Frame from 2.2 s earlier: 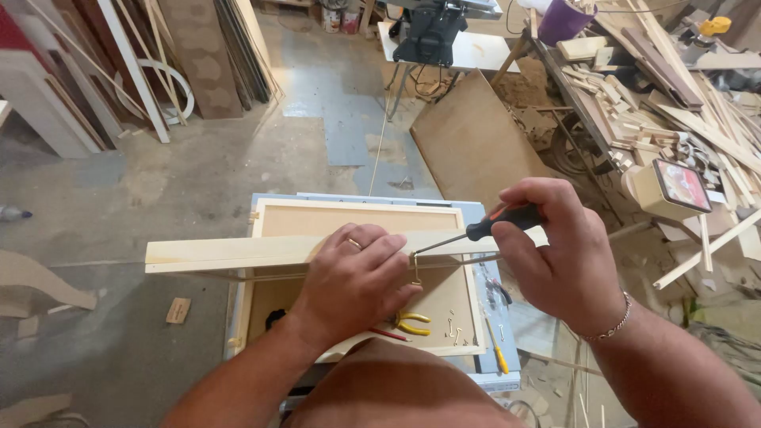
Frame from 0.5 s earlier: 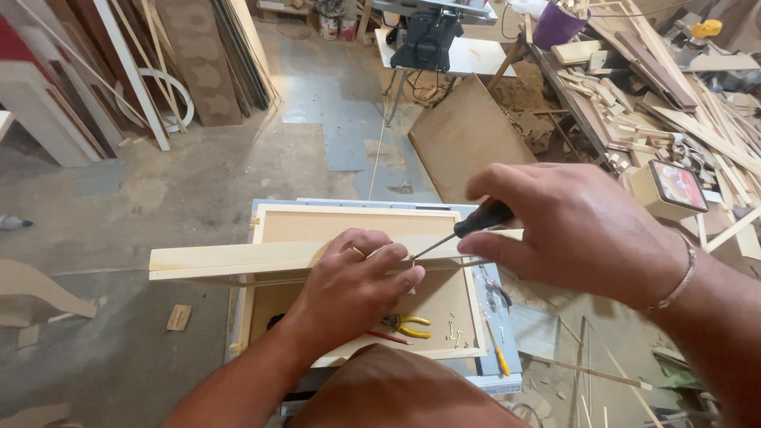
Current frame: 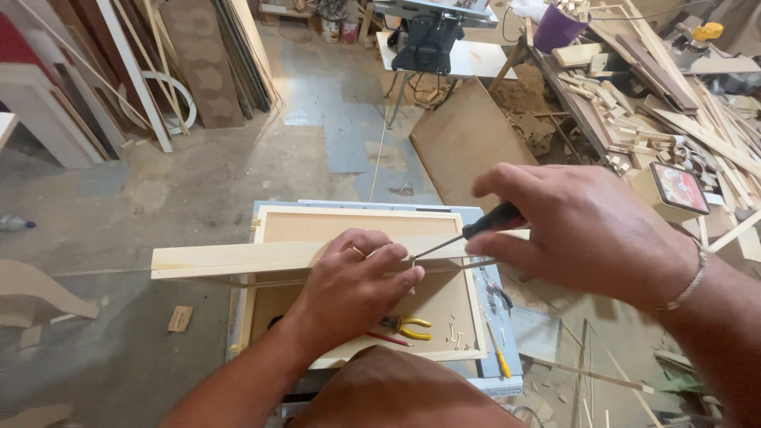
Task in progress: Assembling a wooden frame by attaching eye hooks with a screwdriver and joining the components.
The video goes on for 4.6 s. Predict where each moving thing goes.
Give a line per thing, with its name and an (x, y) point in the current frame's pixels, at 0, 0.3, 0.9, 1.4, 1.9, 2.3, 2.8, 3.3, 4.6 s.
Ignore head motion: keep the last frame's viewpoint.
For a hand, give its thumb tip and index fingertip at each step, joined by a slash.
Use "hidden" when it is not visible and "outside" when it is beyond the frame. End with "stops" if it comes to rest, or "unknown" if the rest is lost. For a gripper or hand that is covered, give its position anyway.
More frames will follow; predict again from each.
black and orange screwdriver: (480, 226) (482, 225) (516, 201) (530, 221) (530, 190) (521, 174) (501, 283) (494, 316) (454, 311)
folded wooden frame case: (353, 257) (354, 256) (356, 255) (366, 249) (363, 253) (365, 254) (369, 256) (379, 259) (379, 259)
small brass latch hook: (413, 266) (414, 265) (414, 260) hidden hidden hidden (406, 246) (411, 241) (395, 214)
left hand: (414, 275)/(418, 274) (414, 273)/(420, 274) (414, 268)/(418, 270) (414, 268)/(407, 271) (414, 273)/(411, 270) (414, 273)/(414, 272) (414, 259)/(420, 253) (409, 241)/(409, 237) (384, 209)/(403, 201)
right hand: (475, 248)/(480, 190) (473, 241)/(479, 199) (480, 214)/(497, 214) (415, 247)/(421, 245) (418, 253)/(422, 249) (421, 256)/(421, 245) (440, 331)/(453, 328) (417, 307)/(420, 302) (418, 336)/(413, 335)

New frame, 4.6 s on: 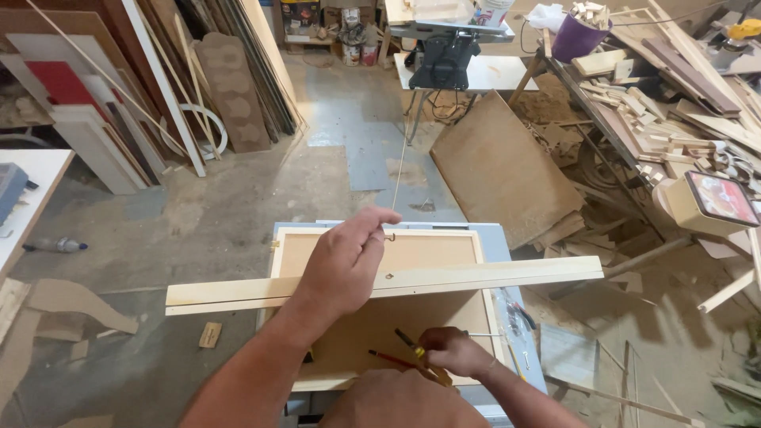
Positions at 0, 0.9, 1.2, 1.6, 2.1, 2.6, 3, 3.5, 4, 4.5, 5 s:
yellow-handled pliers: (420, 352) (406, 197) (406, 188) (410, 162) (407, 181) (403, 189) (405, 188) (407, 188) (408, 190) (399, 192) (397, 192)
small brass latch hook: (389, 237) (388, 223) (387, 211) (369, 187) (382, 200) (378, 203) (380, 205) (382, 205) (382, 206) (373, 205) (371, 199)
left hand: (377, 232)/(398, 223) (379, 222)/(386, 207) (374, 214)/(390, 219) (357, 197)/(372, 210) (369, 205)/(375, 224) (369, 206)/(376, 224) (372, 209)/(375, 226) (372, 209)/(376, 227) (373, 210)/(375, 229) (390, 209)/(366, 228) (388, 200)/(366, 220)
right hand: (428, 356)/(424, 356) (397, 221)/(398, 206) (398, 199)/(393, 188) (406, 176)/(414, 160) (420, 185)/(405, 164) (418, 188)/(403, 172) (422, 187)/(409, 172) (426, 186)/(410, 170) (428, 183)/(426, 180) (424, 188)/(430, 183) (424, 189)/(425, 183)

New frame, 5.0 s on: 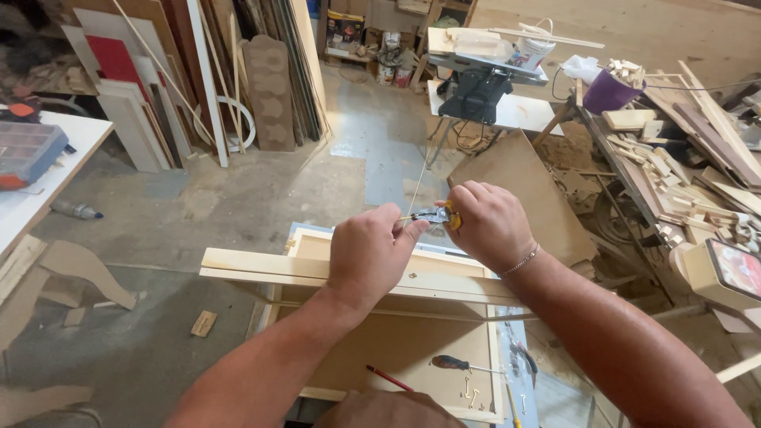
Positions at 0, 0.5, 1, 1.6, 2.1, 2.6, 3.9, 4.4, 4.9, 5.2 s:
yellow-handled pliers: (441, 215) (439, 215) (438, 214) (444, 203) (474, 390) (414, 366) (417, 373) stops
small brass latch hook: (407, 218) (405, 218) (405, 217) (412, 208) (385, 191) (408, 207) (422, 270) (420, 267) (427, 270) (427, 263)
left hand: (424, 221)/(398, 237) (418, 219)/(399, 239) (416, 220)/(399, 238) (401, 213)/(405, 211) (385, 207)/(395, 204) (410, 212)/(414, 219) (420, 257)/(417, 262) (421, 254)/(417, 258) (425, 254)/(418, 260) (418, 245)/(410, 255)
right hand: (456, 216)/(459, 210) (454, 216)/(456, 210) (451, 217)/(453, 208) (453, 200)/(447, 179) (456, 385)/(443, 358) (408, 380)/(414, 362) (527, 404)/(523, 403) (461, 399)/(461, 388) (440, 373)/(447, 375) (459, 310)/(458, 310)

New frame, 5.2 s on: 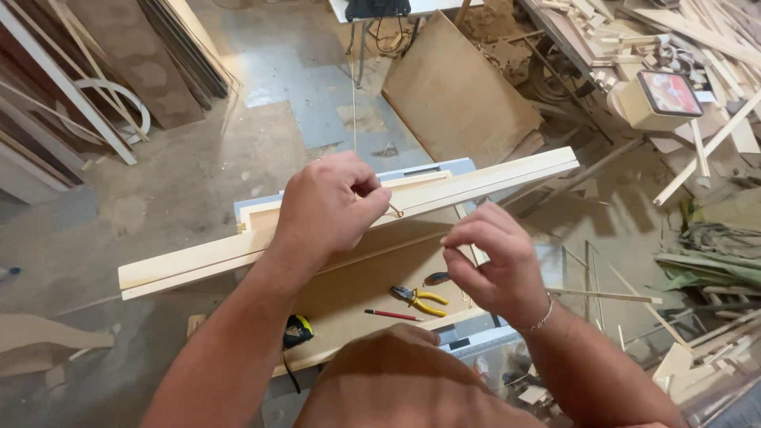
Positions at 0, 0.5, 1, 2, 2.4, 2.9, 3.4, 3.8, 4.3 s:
folded wooden frame case: (375, 214) (365, 222) stops
small brass screw: (442, 241) (398, 220) (394, 219) hidden hidden hidden hidden hidden (397, 220)
left hand: (378, 194)/(373, 208) (378, 197)/(367, 213) (376, 193)/(362, 208) (365, 190)/(372, 186) (358, 184)/(373, 186) (366, 197)/(376, 204) (366, 191)/(376, 200) (367, 194)/(377, 203) (384, 213)/(376, 220)
right hand: (444, 246)/(443, 247) (408, 217)/(405, 217) (404, 216)/(398, 218) (395, 216)/(399, 216) (395, 221)/(409, 218) (387, 220)/(411, 215) (399, 219)/(405, 213) (390, 214)/(408, 210) (405, 216)/(405, 216)

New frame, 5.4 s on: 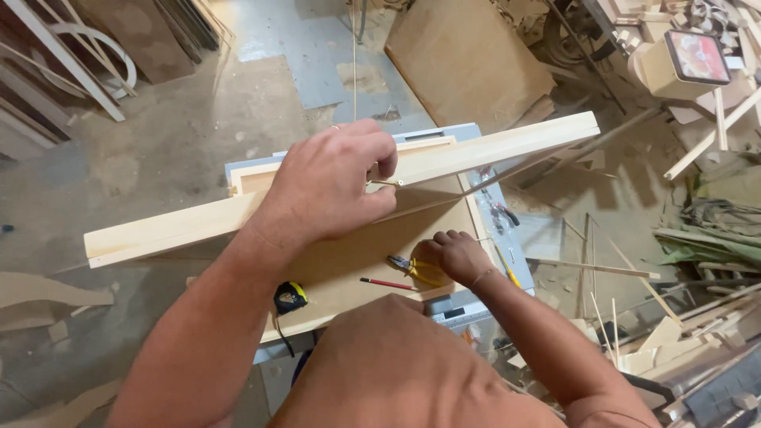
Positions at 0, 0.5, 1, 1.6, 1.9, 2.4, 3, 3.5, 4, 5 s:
black and orange screwdriver: (466, 241) (487, 223) (477, 123) (473, 123) (468, 123) (455, 121) (452, 116) (450, 119) (449, 117) (445, 126)
folded wooden frame case: (363, 188) (352, 177) (346, 187) (345, 186) (342, 189) (346, 188) (337, 191) (338, 192) (340, 194) (343, 199)
left hand: (388, 186)/(376, 179) (391, 180)/(373, 161) (405, 194)/(364, 183) (404, 193)/(363, 179) (403, 189)/(393, 152) (416, 167)/(408, 183) (415, 173)/(397, 190) (417, 176)/(392, 194) (417, 177)/(379, 197) (425, 182)/(384, 203)
right hand: (436, 254)/(431, 246) (479, 230)/(462, 212) (518, 108)/(509, 88) (510, 108)/(498, 90) (480, 133)/(474, 96) (460, 130)/(457, 97) (415, 161)/(464, 90) (408, 151)/(460, 109) (421, 149)/(478, 100) (439, 147)/(443, 109)

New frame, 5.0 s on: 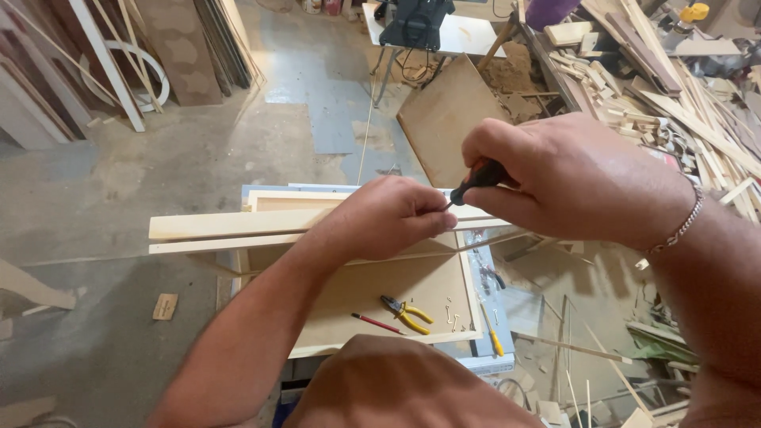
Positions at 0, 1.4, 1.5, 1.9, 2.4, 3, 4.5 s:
black and orange screwdriver: (476, 180) (520, 172) (540, 181) (527, 188) (563, 198) (556, 284) (451, 309)
folded wooden frame case: (383, 224) (392, 219) (398, 213) (401, 216) (399, 223) (403, 239) (405, 225)
small brass latch hook: hidden (417, 219) (417, 219) (417, 219) (417, 219) (415, 240) (410, 224)
left hand: (454, 220)/(417, 232) (428, 187)/(448, 190) (426, 176)/(445, 184) (430, 242)/(439, 191) (421, 244)/(390, 223) (400, 236)/(392, 232) (289, 251)/(248, 209)
right hand: (475, 191)/(483, 164) (527, 163)/(542, 150) (561, 166)/(569, 158) (549, 178)/(546, 172) (587, 194)/(586, 186) (576, 280)/(573, 270) (563, 246)/(575, 232)

